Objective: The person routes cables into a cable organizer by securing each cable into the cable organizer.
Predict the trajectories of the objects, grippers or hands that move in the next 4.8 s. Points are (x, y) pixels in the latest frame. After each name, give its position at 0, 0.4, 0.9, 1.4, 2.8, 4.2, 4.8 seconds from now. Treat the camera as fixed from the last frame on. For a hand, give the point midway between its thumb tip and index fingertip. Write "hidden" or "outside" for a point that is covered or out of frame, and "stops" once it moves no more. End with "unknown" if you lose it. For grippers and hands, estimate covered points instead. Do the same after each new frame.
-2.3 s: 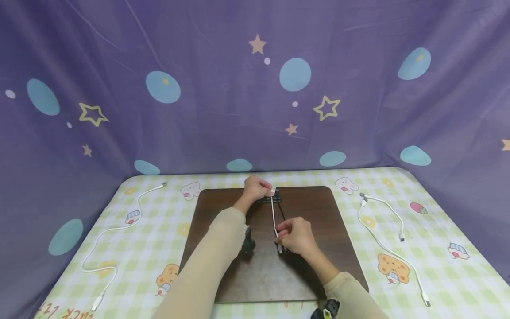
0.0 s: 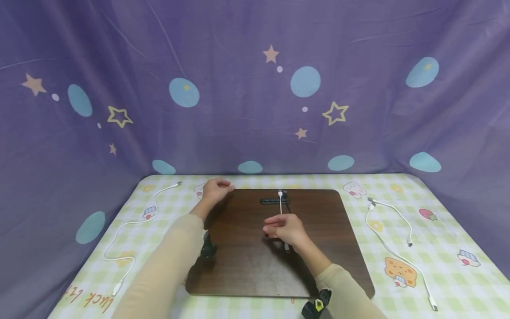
long wavy white USB cable: (117, 231) (117, 231) (117, 231) (117, 231) (176, 192) (203, 235) (219, 232)
left hand: (226, 186) (223, 187) (209, 188) (186, 189) (169, 193) (218, 181) (243, 182)
right hand: (259, 226) (256, 226) (247, 227) (232, 229) (224, 230) (226, 215) (246, 216)

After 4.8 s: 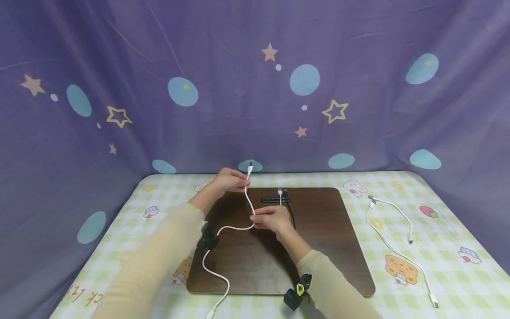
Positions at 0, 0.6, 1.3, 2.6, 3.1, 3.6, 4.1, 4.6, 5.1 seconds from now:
long wavy white USB cable: (219, 231) (246, 225) (257, 240) (261, 251) (265, 259) (269, 259) (262, 255) (267, 251) (267, 251)
left hand: (243, 181) (267, 179) (273, 187) (271, 191) (271, 190) (271, 190) (270, 190) (265, 190) (256, 191)
right hand: (246, 215) (266, 218) (272, 229) (280, 232) (276, 235) (279, 237) (276, 234) (280, 228) (312, 218)

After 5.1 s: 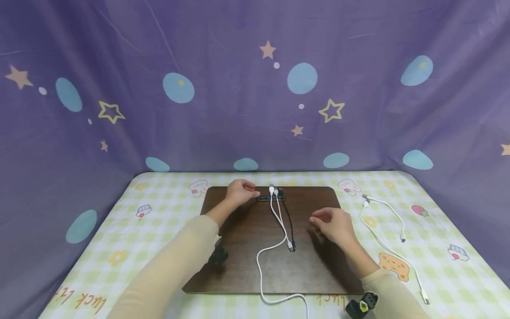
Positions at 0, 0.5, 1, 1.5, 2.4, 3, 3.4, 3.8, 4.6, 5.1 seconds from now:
medium white USB cable: (385, 247) (385, 247) (385, 247) (385, 247) (380, 241) (379, 244) (379, 247) (378, 250) (360, 251) (343, 244)
left hand: (252, 190) (246, 194) (247, 198) (250, 201) (264, 205) (274, 209) (281, 210) (286, 210) (294, 212) (315, 220)
right hand: (307, 217) (337, 209) (357, 209) (358, 216) (361, 213) unknown

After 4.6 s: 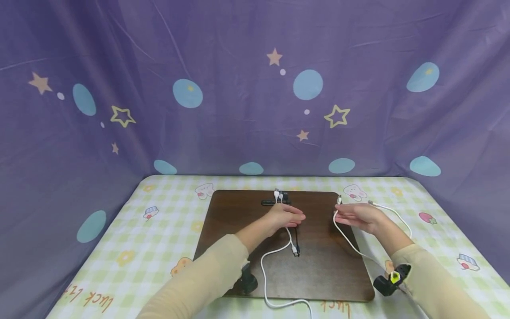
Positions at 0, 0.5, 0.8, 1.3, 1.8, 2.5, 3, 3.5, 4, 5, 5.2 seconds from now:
medium white USB cable: (364, 255) (347, 248) (337, 244) (306, 234) (294, 229) (262, 233) (264, 233) (271, 241) stops
left hand: (298, 216) (319, 225) (325, 233) (305, 229) (290, 236) (255, 245) (257, 253) (266, 257) (267, 258) (259, 265) (259, 263)
right hand: (330, 208) (316, 202) (316, 195) (320, 190) (308, 183) (278, 182) (266, 185) (264, 191) (266, 192) (265, 193) (268, 190)

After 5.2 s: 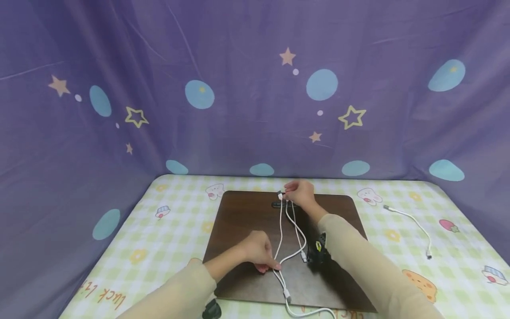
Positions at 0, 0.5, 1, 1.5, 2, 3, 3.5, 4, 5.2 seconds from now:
short white USB cable: (418, 222) (418, 222) (418, 222) (406, 216) (395, 211) (393, 214) (393, 212) (394, 210) (380, 237)
left hand: (269, 267) (270, 248) (268, 233) (272, 225) (276, 219) (290, 210) (297, 208) (301, 209) (317, 213)
right hand: (279, 192) (303, 189) (338, 191) (375, 197) (391, 209) (389, 216) (388, 213) (387, 212) (366, 210)

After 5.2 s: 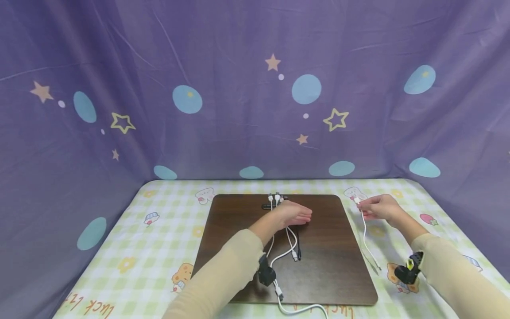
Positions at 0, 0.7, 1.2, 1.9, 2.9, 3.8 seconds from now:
short white USB cable: (365, 232) (339, 228) (327, 224) (307, 220) (278, 220) (265, 223)
left hand: (305, 213) (321, 221) (325, 225) (306, 224) (274, 226) (261, 230)
right hand: (352, 208) (331, 201) (319, 200) (302, 195) (277, 192) (262, 196)

